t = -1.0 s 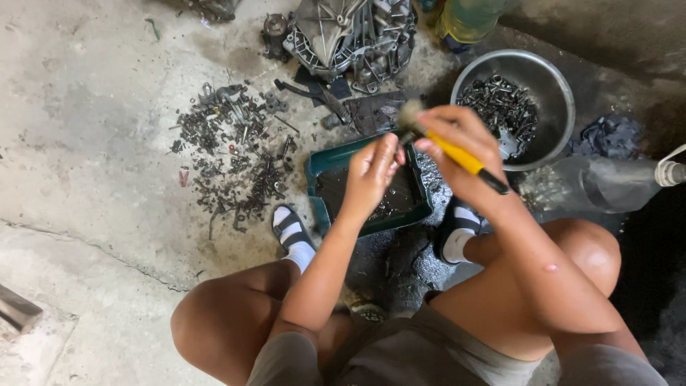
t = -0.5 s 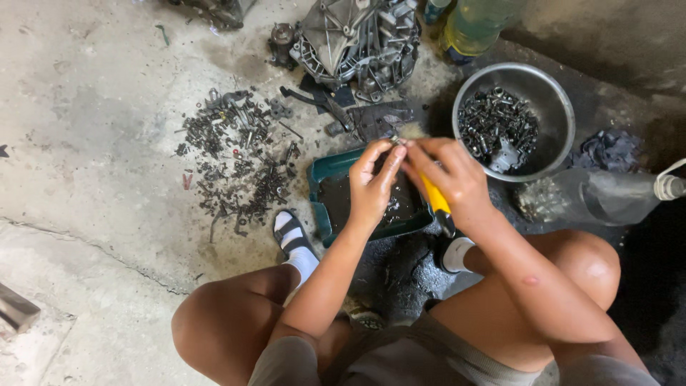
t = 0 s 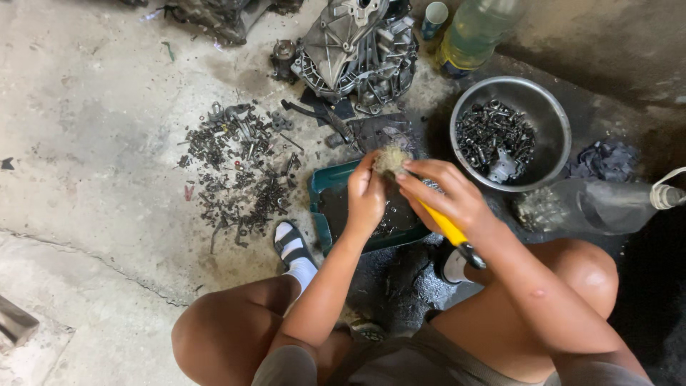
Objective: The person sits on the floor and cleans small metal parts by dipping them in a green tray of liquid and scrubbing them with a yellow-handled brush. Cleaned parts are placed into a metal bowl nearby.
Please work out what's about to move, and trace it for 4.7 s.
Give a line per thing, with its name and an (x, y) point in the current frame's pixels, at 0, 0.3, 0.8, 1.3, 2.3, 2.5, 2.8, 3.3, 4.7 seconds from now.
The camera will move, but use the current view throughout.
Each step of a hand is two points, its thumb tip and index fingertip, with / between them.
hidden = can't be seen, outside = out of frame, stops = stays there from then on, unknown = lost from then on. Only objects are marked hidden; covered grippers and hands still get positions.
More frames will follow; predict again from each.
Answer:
yellow-handled brush: (432, 211) (452, 186) (442, 172) (435, 176) (464, 156) (456, 164) (448, 175) (441, 192) (431, 181)
handful of small metal bolts: (384, 177) (384, 173) (382, 174) (398, 176) (390, 162) (390, 168) (390, 169) (382, 180) (405, 173)
left hand: (383, 160)/(391, 156) (379, 156)/(389, 168) (375, 156)/(382, 179) (392, 163)/(400, 188) (390, 167)/(400, 150) (387, 167)/(400, 152) (384, 162)/(389, 159) (379, 160)/(388, 169) (400, 169)/(406, 172)
right hand: (422, 181)/(420, 164) (424, 170)/(428, 155) (420, 162)/(418, 146) (419, 178)/(411, 161) (432, 153)/(436, 137) (423, 161)/(425, 143) (414, 172)/(415, 156) (414, 178)/(414, 160) (416, 181)/(413, 165)

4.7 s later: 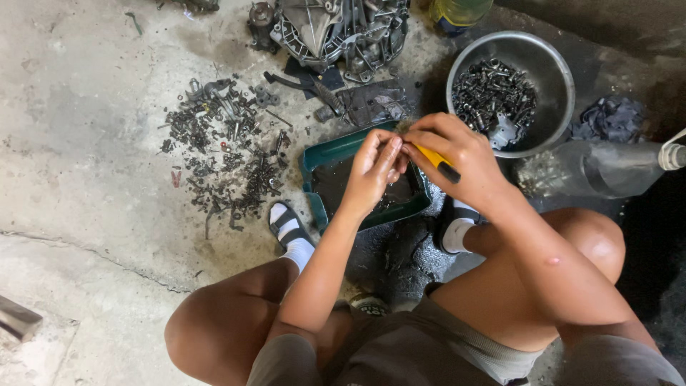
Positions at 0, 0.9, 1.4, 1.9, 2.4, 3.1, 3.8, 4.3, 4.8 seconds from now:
yellow-handled brush: (427, 153) (485, 117) (473, 128) (446, 159) (455, 150) (456, 163) (434, 176) (428, 165) (507, 111)
handful of small metal bolts: (399, 145) (380, 152) (386, 141) (383, 150) (383, 148) (388, 145) (376, 152) (393, 148) (383, 160)
left hand: (393, 141)/(401, 143) (377, 129)/(392, 146) (377, 132)/(386, 131) (374, 137)/(381, 134) (383, 142)/(388, 138) (380, 139)/(386, 142) (373, 135)/(376, 141) (392, 140)/(390, 153) (383, 137)/(396, 136)
right hand: (411, 153)/(406, 136) (449, 107)/(456, 101) (433, 122)/(437, 108) (409, 153)/(413, 135) (422, 137)/(425, 128) (421, 154)/(415, 136) (418, 161)/(407, 141) (402, 157)/(401, 140) (488, 103)/(490, 92)

